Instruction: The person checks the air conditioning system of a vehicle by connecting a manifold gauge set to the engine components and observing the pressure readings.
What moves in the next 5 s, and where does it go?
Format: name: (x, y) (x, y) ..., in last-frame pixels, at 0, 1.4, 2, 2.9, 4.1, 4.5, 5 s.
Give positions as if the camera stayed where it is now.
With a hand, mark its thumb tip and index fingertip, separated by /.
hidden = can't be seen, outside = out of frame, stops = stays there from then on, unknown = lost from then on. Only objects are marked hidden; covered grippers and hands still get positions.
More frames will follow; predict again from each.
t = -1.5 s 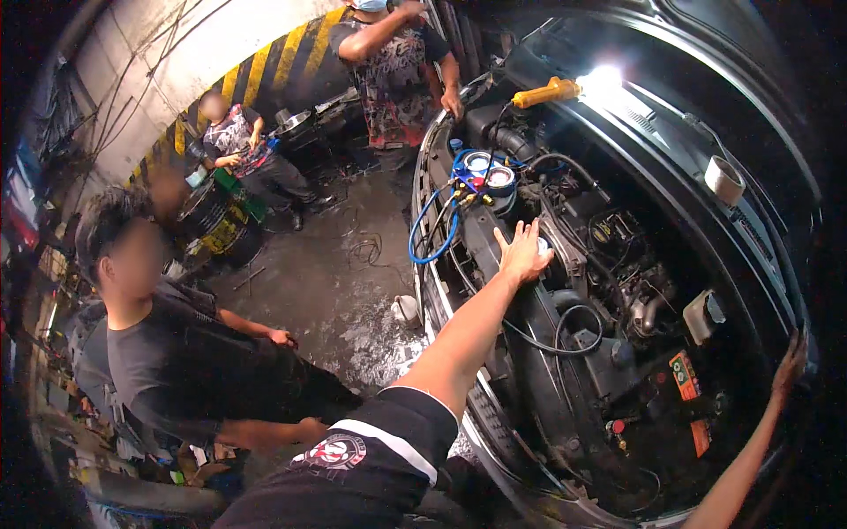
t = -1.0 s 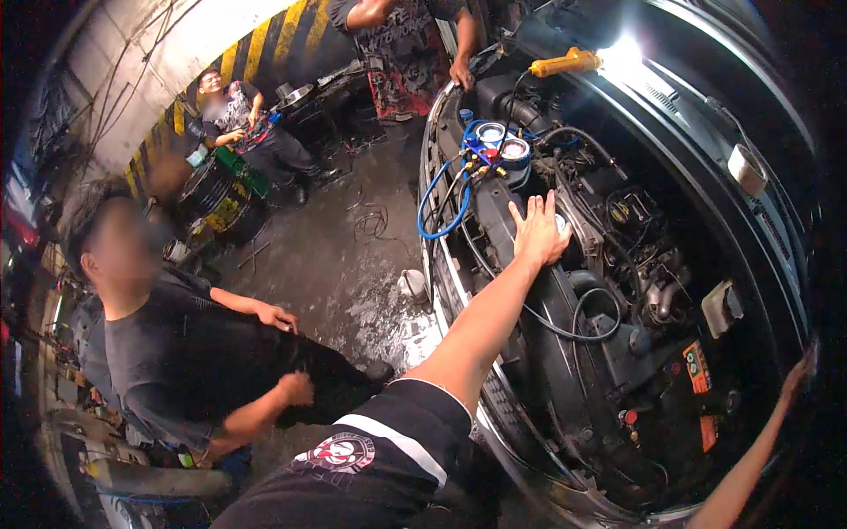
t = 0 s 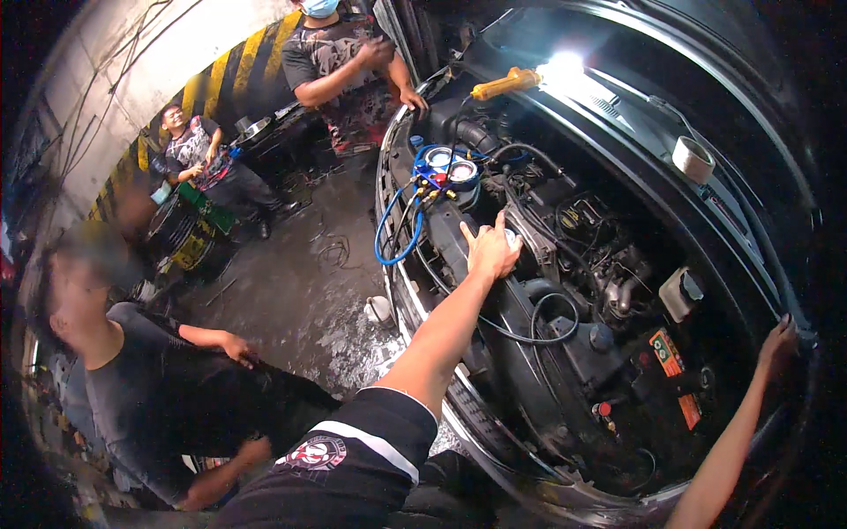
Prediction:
left hand: (522, 236)/(497, 208) (520, 234)/(497, 206) (518, 236)/(494, 207) (516, 235)/(487, 225) (518, 239)/(492, 206) stops

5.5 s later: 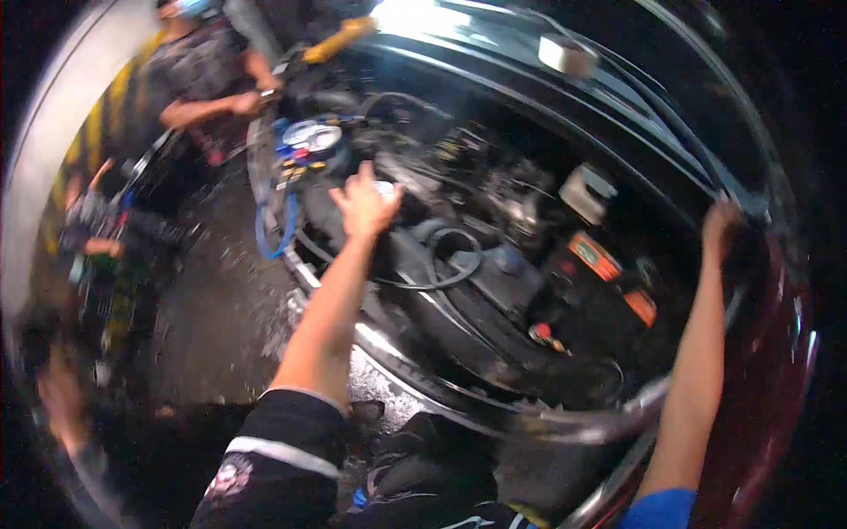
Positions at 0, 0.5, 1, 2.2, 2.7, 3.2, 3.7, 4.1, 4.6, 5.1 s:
left hand: (399, 183)/(362, 159) (403, 180)/(364, 160) (404, 178)/(367, 155) (395, 169)/(371, 156) (394, 187)/(366, 173) (398, 186)/(366, 173) (390, 189)/(359, 177) (392, 187)/(361, 181) (396, 189)/(367, 182) (399, 186)/(370, 185)

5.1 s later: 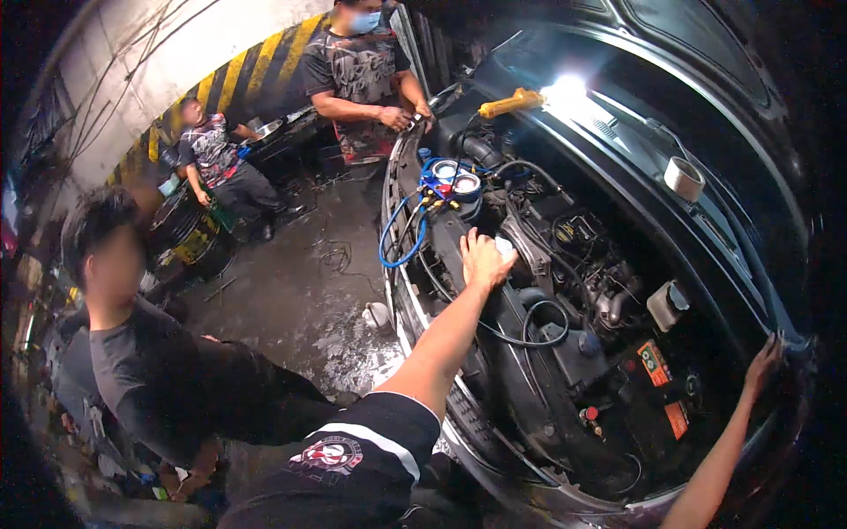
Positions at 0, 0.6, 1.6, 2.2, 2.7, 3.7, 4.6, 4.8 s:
left hand: (515, 249)/(490, 239) (518, 252)/(493, 243) (494, 248)/(486, 239) (510, 249)/(487, 239) (512, 251)/(488, 240) (516, 248)/(496, 226) stops
right hand: (773, 330)/(779, 321) (729, 471)/(743, 462) (726, 430)/(757, 430) (730, 432)/(756, 432) (736, 428)/(757, 433) (738, 424)/(758, 430) stops

